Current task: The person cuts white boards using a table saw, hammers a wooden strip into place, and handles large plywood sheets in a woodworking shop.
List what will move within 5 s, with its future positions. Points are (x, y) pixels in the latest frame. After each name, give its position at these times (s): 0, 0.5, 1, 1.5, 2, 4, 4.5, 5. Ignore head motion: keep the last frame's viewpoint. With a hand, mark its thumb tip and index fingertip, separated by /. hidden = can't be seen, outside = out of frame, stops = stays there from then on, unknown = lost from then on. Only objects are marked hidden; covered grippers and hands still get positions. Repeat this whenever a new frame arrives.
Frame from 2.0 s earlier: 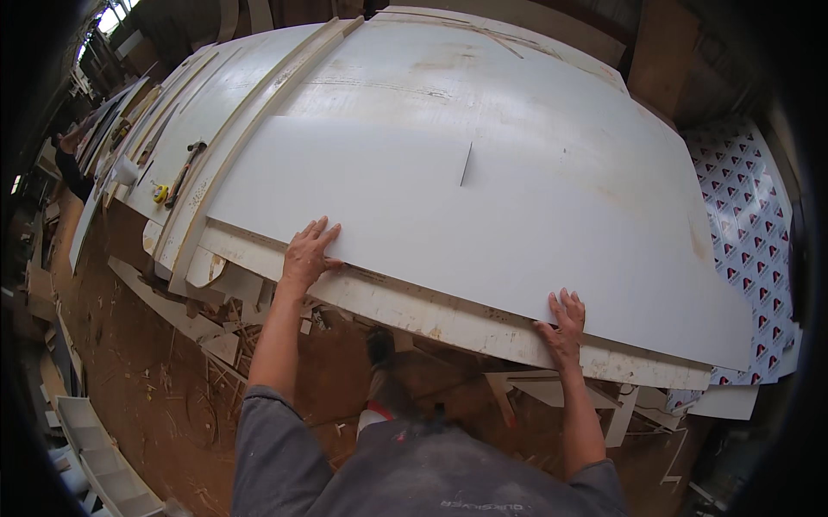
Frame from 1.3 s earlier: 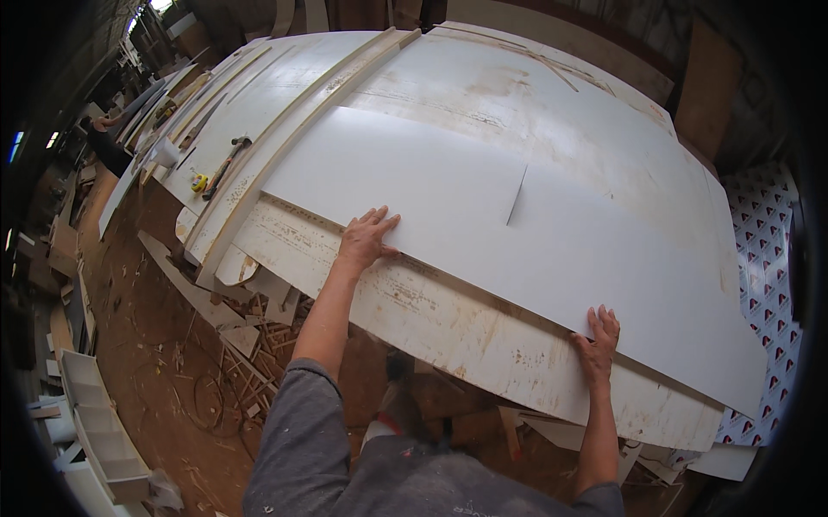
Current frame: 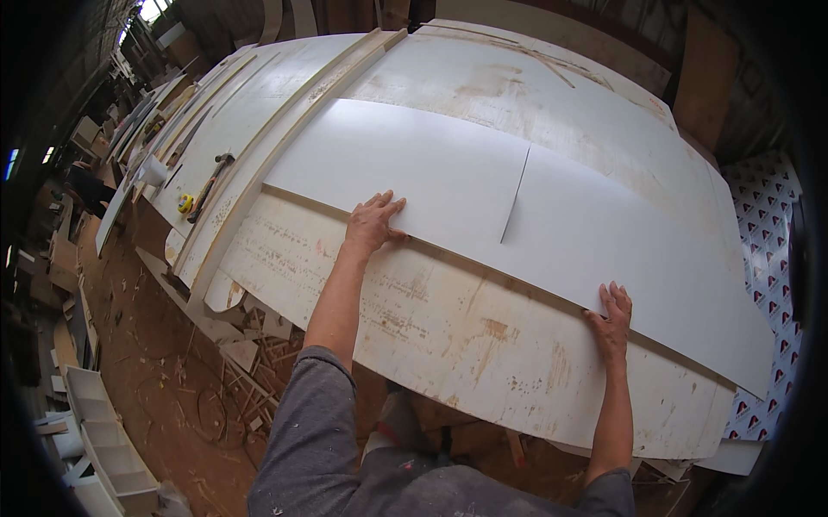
short white laminated plywood panel: (395, 168) (412, 161) (411, 157) (416, 156) (394, 152) (419, 116) (426, 96) (429, 97)
long white laminated plywood board: (647, 258) (644, 253) (645, 251) (646, 249) (630, 231) stops
right hand: (589, 315)/(604, 287) (591, 307)/(606, 279) (592, 303)/(607, 274) (593, 298)/(608, 271) (487, 312)/(489, 284) (455, 168)/(461, 153) (492, 117)/(507, 114) (542, 113)/(548, 122)

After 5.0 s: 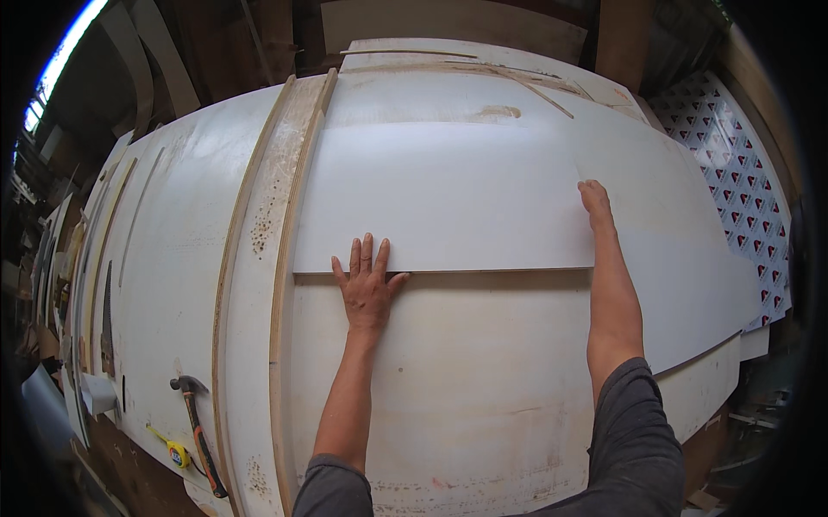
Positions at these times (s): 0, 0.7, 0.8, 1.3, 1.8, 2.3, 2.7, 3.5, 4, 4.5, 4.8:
short white laminated plywood panel: (442, 194) (389, 44) (166, 163) (193, 494) outside outside (193, 510) (186, 508) outside outside hidden
long white laminated plywood board: (673, 265) (673, 265) (673, 265) (673, 265) (697, 307) (702, 306) (701, 307) (703, 287) (711, 271) (720, 284) (732, 348)
left hand: (404, 274)/(387, 242) (290, 353)/(272, 334) (236, 440)/(226, 406) outside outside outside outside outside outside outside unknown

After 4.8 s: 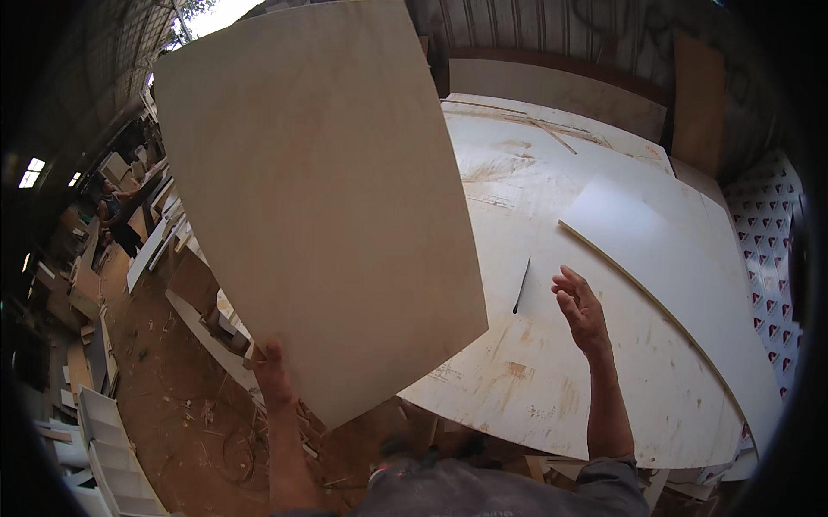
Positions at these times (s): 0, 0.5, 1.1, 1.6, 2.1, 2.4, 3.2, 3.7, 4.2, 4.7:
short white laminated plywood panel: (323, 200) (505, 252) (436, 320) (412, 369) (404, 389) (406, 417) (389, 396) (312, 368) (259, 384) (267, 368)
left hand: (276, 338)/(281, 316) (345, 361)/(370, 355) (265, 340)/(262, 329) (271, 327)/(283, 316) (258, 382)/(315, 377) (256, 400)/(309, 400) (289, 456)/(306, 452) (223, 427)/(245, 424) (240, 504)/(245, 504) outside
right hand: (569, 290)/(570, 267) (589, 366)/(597, 340) (425, 386)/(447, 389) (358, 442)/(364, 422) (342, 461)/(341, 431) (313, 470)/(312, 444) outside/(472, 503) (309, 466)/(319, 448) (218, 376)/(228, 372) (235, 346)/(241, 340)

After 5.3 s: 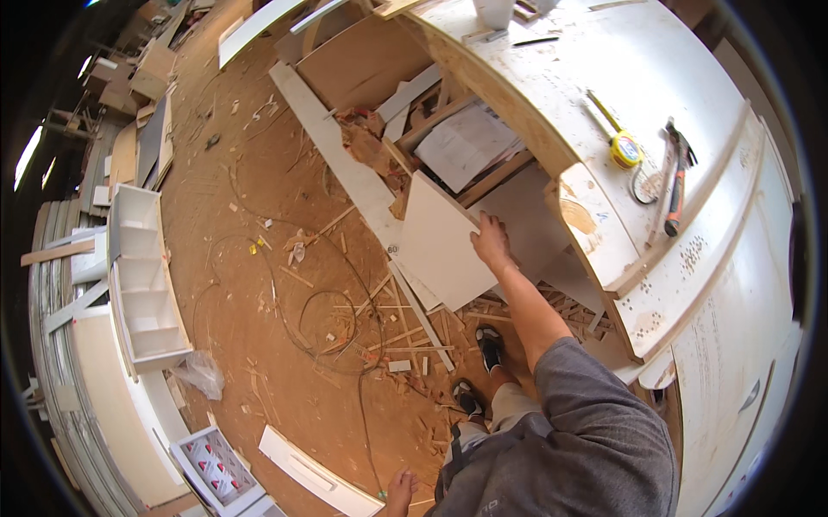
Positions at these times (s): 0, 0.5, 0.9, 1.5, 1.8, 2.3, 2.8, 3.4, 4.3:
long thin wooden strip: (718, 265) (718, 265) (725, 243) (697, 177) (648, 147) (660, 129) (644, 124) stops
left hand: (407, 471)/(410, 467) (483, 413)/(481, 388) (627, 372)/(623, 355) (589, 340)/(571, 339) (584, 310)/(571, 299) (654, 358)/(660, 337) (691, 419)/(698, 407) stops
right hand: (474, 233)/(482, 214) (570, 431)/(574, 407) (614, 458)/(616, 443) (614, 448)/(616, 438) (597, 472)/(598, 467) (695, 501)/(694, 495) (758, 416)/(754, 408) (762, 404)/(761, 401) (769, 389)/(767, 383)

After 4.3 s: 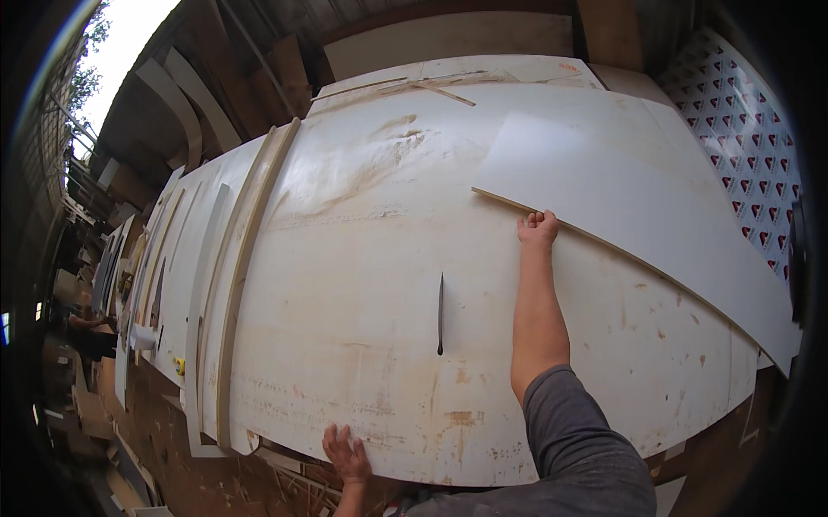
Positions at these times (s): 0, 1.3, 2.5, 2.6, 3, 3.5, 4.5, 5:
long white laminated plywood board: (640, 213) (654, 360) (436, 477) (425, 483) (381, 477) (362, 461) (442, 415) (434, 410)
long thin wooden strip: (197, 310) (197, 310) (197, 310) (197, 310) (197, 310) (197, 310) (201, 339) (222, 346)
left hand: (359, 439)/(346, 429) (358, 452)/(354, 435) (276, 466)/(284, 476) (268, 462)/(275, 471) (248, 442)/(247, 446) (248, 452)/(249, 449) (209, 445)/(209, 446) (231, 453)/(228, 452)
right hand: (548, 210)/(542, 210) (637, 433)/(633, 419) (551, 489)/(550, 478) (536, 495)/(538, 486) (496, 508)/(498, 499) (505, 501)/(506, 490) stops

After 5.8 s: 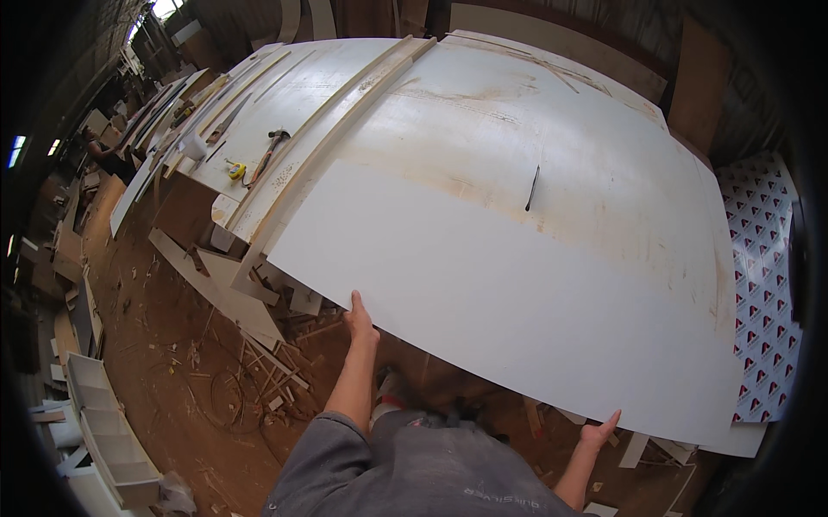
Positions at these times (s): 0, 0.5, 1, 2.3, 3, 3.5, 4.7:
long white laminated plywood board: (498, 297) (500, 294) (491, 271) (467, 231) (463, 233) (474, 229) (481, 176)
left hand: (353, 288)/(358, 301) (341, 275)/(346, 287) (344, 265)/(347, 277) (333, 255)/(328, 249) (319, 252)/(315, 218) (325, 237)/(321, 205) (350, 198)/(345, 168)
right hand: (619, 407)/(611, 398) (614, 394)/(607, 386) (617, 383)/(609, 376) (409, 295)/(417, 273) (406, 290)/(416, 270) (416, 272)/(426, 253) (431, 225)/(442, 205)

